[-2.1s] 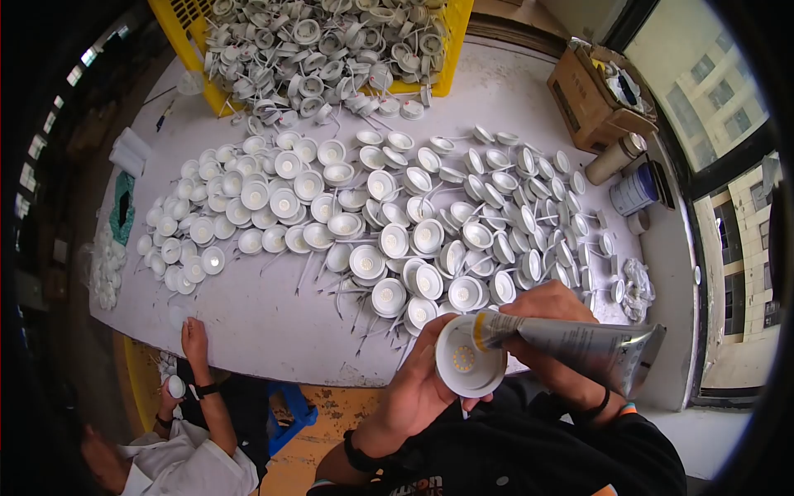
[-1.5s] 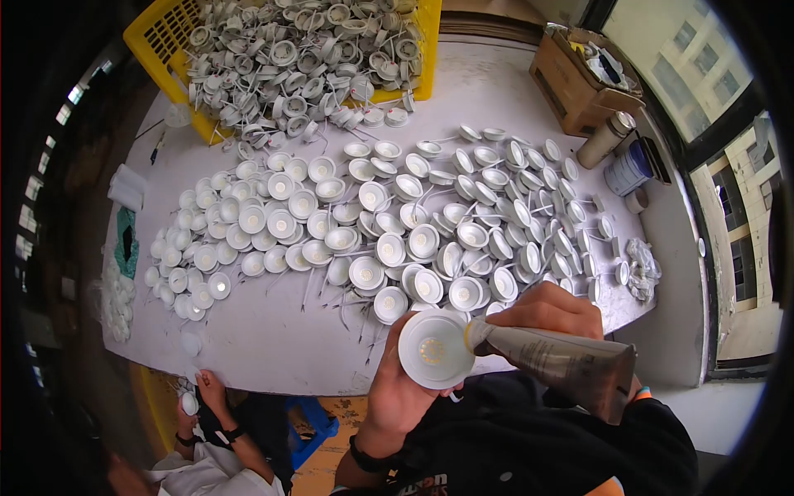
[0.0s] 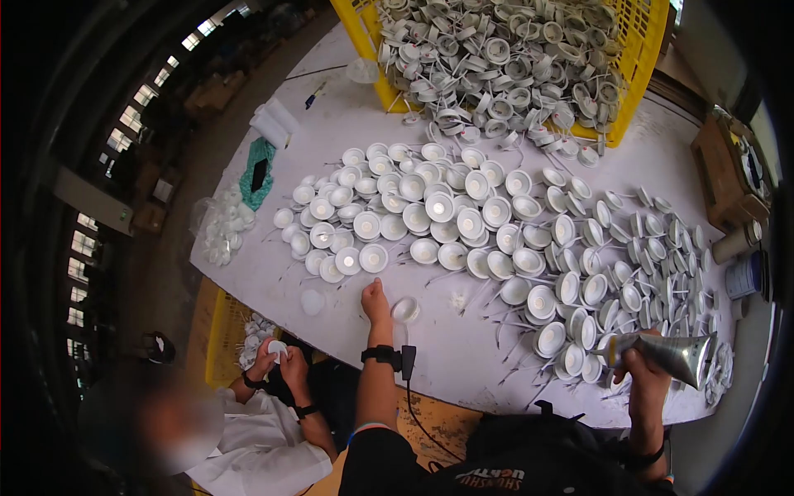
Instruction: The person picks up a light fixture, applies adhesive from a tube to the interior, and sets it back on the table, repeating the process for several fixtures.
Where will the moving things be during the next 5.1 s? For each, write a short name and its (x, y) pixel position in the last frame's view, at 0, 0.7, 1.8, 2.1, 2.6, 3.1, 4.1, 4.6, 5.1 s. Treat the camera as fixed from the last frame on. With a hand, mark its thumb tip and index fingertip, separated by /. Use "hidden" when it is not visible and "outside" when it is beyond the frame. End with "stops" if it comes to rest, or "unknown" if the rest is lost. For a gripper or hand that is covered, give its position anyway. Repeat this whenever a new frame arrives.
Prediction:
silver adhesive tube: (665, 355) (675, 361) (706, 425) (701, 427) (693, 434) (694, 423) (659, 350) (648, 331) (663, 353)
round white light fixture: (373, 258) (405, 296) (591, 399) (652, 426) (650, 418) (644, 406) (443, 346) (444, 339) (444, 339)
round white light fixture: (349, 260) (349, 260) (349, 260) (349, 260) (349, 260) (349, 260) (349, 260) (352, 259) (423, 317)
left hand: (375, 280)/(377, 285) (403, 299)/(410, 288) unknown
right hand: (628, 354)/(632, 343) (643, 363)/(644, 349) (674, 417)/(687, 404) (667, 419)/(680, 401) (670, 422)/(682, 397) (661, 427)/(669, 410) (635, 357)/(628, 334) (626, 328)/(615, 320) (640, 358)/(629, 340)

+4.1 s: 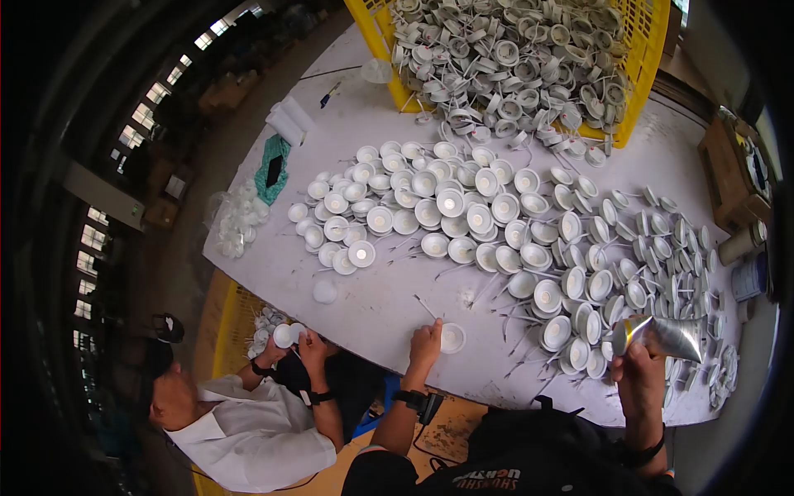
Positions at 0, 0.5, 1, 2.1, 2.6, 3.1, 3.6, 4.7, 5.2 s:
silver adhesive tube: (660, 337) (648, 318) (664, 339) (703, 414) (695, 417) (686, 423) (687, 412) (650, 353) (633, 320)
round white light fixture: (361, 253) (363, 251) (434, 302) (661, 407) (658, 409) (664, 401) (674, 389) (437, 331) (431, 338)
left hand: (442, 324)/(438, 334) (362, 256)/(365, 263) (431, 310)/(441, 290) (613, 399)/(633, 387) (611, 402)/(631, 387) (607, 394)/(625, 381) (595, 384)/(615, 366) (428, 319)/(422, 329) (343, 261)/(346, 270)
right hand: (635, 343)/(629, 322) (627, 314)/(616, 309) (640, 344)/(630, 327) (667, 407)/(683, 387) (660, 410)/(673, 389) (658, 409)/(667, 388) (651, 422)/(653, 405) (610, 351)/(613, 343) (596, 320)/(603, 311)

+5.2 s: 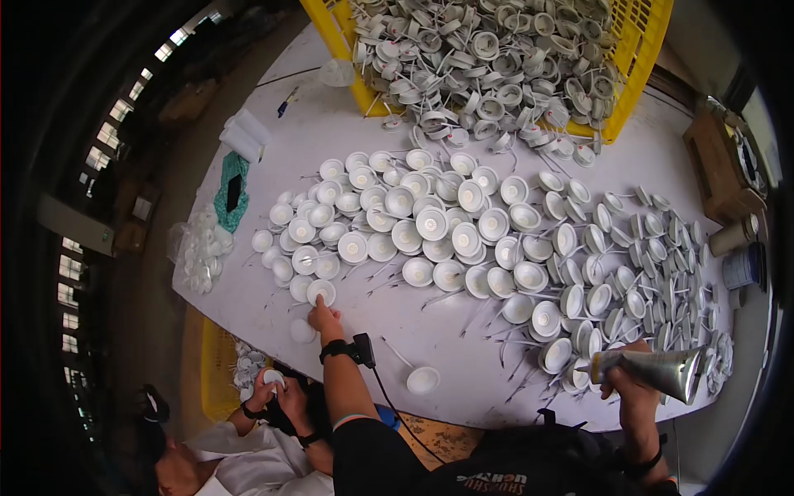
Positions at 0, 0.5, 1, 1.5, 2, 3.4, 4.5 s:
silver adhesive tube: (650, 368) (683, 396) (715, 432) (707, 440) (697, 446) (704, 423) (688, 378)
round white light fixture: (321, 293) (435, 349) (656, 437) (664, 442) (663, 443) (616, 435) hidden
left hand: (318, 294)/(322, 303) (428, 351)/(435, 324) (618, 422)/(638, 405) (628, 436)/(639, 412) (628, 435)/(640, 413) (573, 415)/(603, 397) (417, 270)/(416, 279)
right hand: (613, 371)/(619, 358) (651, 403)/(646, 385) (681, 440)/(689, 423) (676, 437)/(684, 423) (666, 442)/(677, 423) (670, 433)/(666, 422) (658, 378)/(658, 367)

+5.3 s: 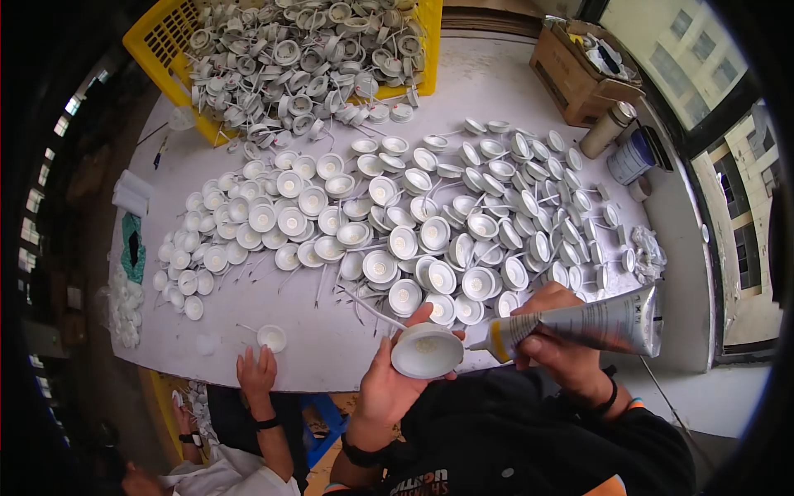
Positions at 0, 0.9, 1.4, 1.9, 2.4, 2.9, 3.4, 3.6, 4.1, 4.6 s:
silver adhesive tube: (583, 326) (580, 379) (572, 395) (558, 392) (518, 368) (512, 311) (463, 270) (466, 264) (544, 275) (608, 312)
round white light fixture: (427, 351) (479, 386) (475, 382) (447, 365) (433, 365) (287, 333) (266, 325) stops
round white light fixture: (288, 257) (288, 257) (288, 257) (288, 257) (288, 257) (288, 257) (288, 257) (286, 257) (268, 281) (468, 343)
left hand: (381, 334)/(429, 310) (431, 376)/(477, 350) (421, 365)/(472, 346) (396, 356)/(441, 333) (383, 352)/(428, 331) (268, 330)/(284, 326) (271, 282)/(275, 288) (287, 259)/(290, 276) (271, 286)/(277, 280) (421, 333)/(465, 305)
right hand: (525, 346)/(520, 318) (511, 376)/(511, 358) (516, 380)/(516, 351) (503, 409)/(489, 386) (452, 365)/(447, 354) (454, 324)/(457, 308) (417, 282)/(425, 275) (420, 279)/(431, 268) (490, 287)/(491, 273) (553, 331)/(548, 304)

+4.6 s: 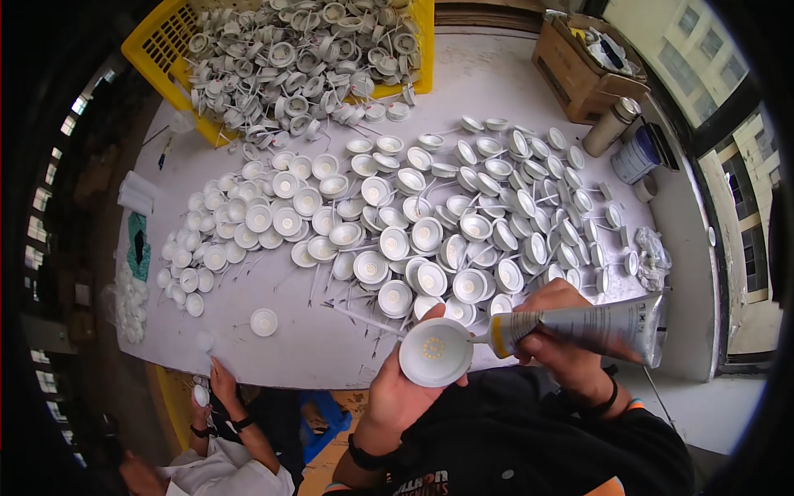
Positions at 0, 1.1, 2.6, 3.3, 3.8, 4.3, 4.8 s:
silver adhesive tube: (586, 330) (567, 376) (509, 349) (474, 313) (450, 276) (514, 288) (575, 334)
round white light fixture: (435, 352) hidden (405, 359) (280, 331) (259, 331) stops
round white light fixture: (304, 253) (304, 253) (304, 253) (304, 253) (304, 253) (282, 284) (415, 366)
right hand: (521, 347)/(521, 316) (501, 376)/(502, 350) (429, 362)/(432, 349) (425, 326)/(422, 303) (408, 290)/(409, 276) (458, 311)/(459, 284) (505, 363)/(502, 333)

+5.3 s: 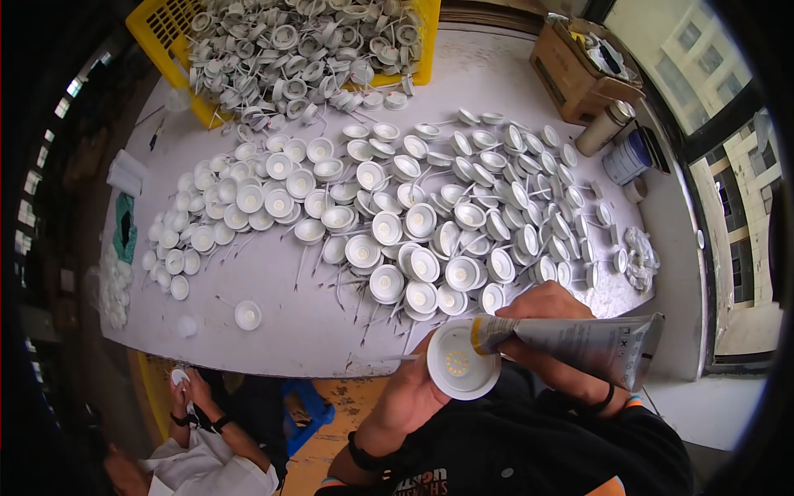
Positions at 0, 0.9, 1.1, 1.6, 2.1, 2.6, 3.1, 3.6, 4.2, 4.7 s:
silver adhesive tube: (573, 343) (563, 356) (563, 367) (545, 329) (539, 314) (511, 293) (495, 262) (542, 276) (597, 325) (589, 351)
round white light fixture: (463, 358) (454, 350) (447, 344) (444, 338) (356, 327) (266, 307) (256, 300) stops
round white light fixture: (310, 229) (310, 229) (310, 229) (310, 229) (310, 229) (310, 229) (306, 227) (314, 270) (458, 347) (479, 362)
left hand: (415, 353)/(456, 327) (412, 345)/(455, 319) (404, 341)/(441, 312) (399, 334)/(442, 307) (316, 321)/(357, 301) (253, 312)/(239, 314) (309, 232)/(319, 242) (312, 277)/(325, 275) (410, 335)/(455, 306) (429, 359)/(474, 331)
right hand: (500, 347)/(501, 324) (507, 340)/(505, 313) (524, 356)/(512, 320) (472, 348)/(468, 330) (466, 329)/(469, 306) (445, 301)/(451, 283) (438, 272)/(445, 257) (483, 289)/(485, 271) (532, 341)/(526, 322) (519, 349)/(522, 329)

